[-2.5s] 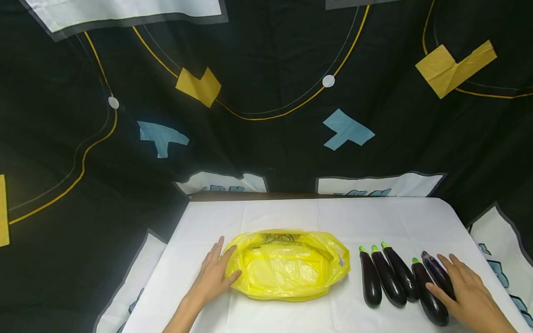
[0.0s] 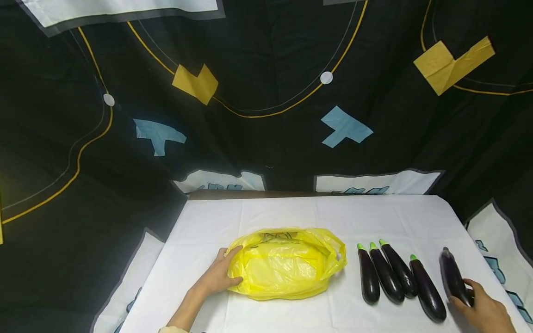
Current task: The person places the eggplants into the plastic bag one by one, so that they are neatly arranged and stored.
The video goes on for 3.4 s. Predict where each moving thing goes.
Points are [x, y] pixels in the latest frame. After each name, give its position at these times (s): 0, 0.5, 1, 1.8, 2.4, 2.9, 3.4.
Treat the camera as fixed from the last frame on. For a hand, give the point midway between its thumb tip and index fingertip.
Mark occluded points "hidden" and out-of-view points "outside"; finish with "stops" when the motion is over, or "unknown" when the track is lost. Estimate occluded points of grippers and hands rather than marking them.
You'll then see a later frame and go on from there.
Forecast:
eggplant with purple stem: [454, 277] [429, 257] [370, 241] [278, 252] [250, 265] stops
right hand: [452, 294] [420, 265] [362, 246] [269, 257] [241, 270] [244, 272] [246, 269]

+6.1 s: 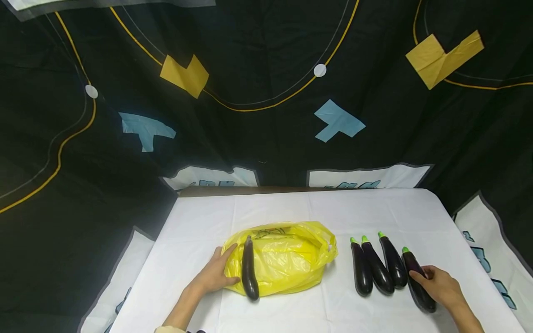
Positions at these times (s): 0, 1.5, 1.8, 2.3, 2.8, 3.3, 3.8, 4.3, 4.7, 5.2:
eggplant with green stem: [418, 281] [325, 249] [293, 256] [271, 266] [261, 271] stops
right hand: [408, 268] [315, 238] [284, 246] [262, 257] [254, 262] [255, 264] [259, 256] [270, 244] [312, 223] [388, 237]

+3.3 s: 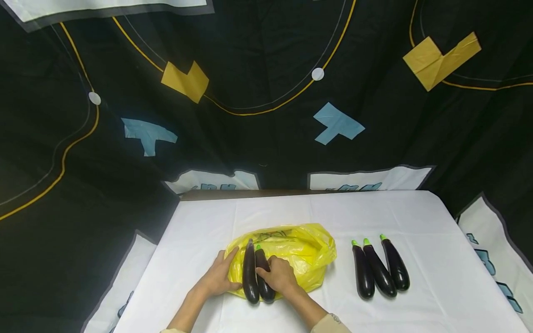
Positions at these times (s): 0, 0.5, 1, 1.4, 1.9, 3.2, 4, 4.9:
eggplant with green stem: [396, 265] [396, 265] [396, 265] [396, 265] [396, 265] [393, 253] [341, 236] [287, 251]
right hand: [256, 267] [260, 259] [270, 246] [312, 226] [390, 240] [388, 248] [336, 233] [281, 249]

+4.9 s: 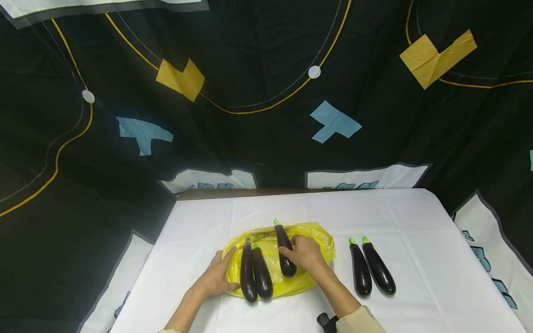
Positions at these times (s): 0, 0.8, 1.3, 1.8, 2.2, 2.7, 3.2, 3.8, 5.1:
eggplant with green stem: [285, 250] [275, 267] stops
right hand: [279, 248] [268, 265] [269, 257] [286, 235] [311, 227] [377, 241] [375, 257] [370, 261] [372, 254]

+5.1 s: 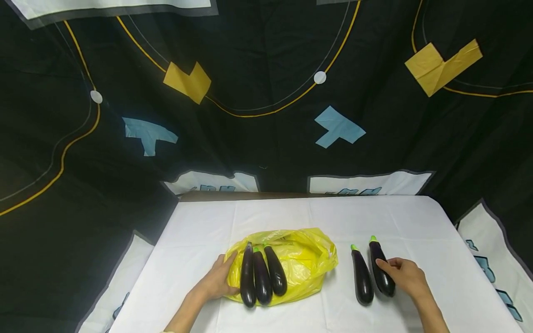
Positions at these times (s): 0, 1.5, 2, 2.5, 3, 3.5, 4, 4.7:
eggplant with green stem: [381, 268] [293, 255] [287, 264] [289, 268] [286, 271] stops
right hand: [375, 260] [285, 252] [280, 261] [282, 264] [279, 267] [277, 268] [278, 266] [288, 252]

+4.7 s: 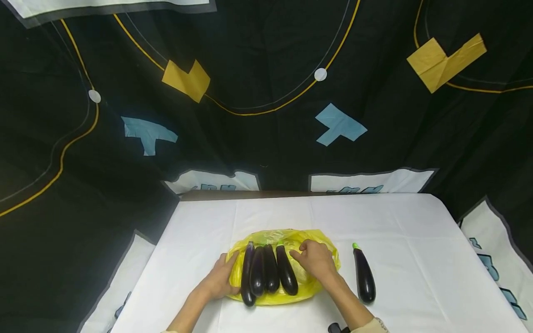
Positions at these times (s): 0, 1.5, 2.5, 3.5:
eggplant with green stem: [364, 275] [363, 276] [343, 250] hidden
right hand: [290, 251] [355, 266] [336, 239] unknown

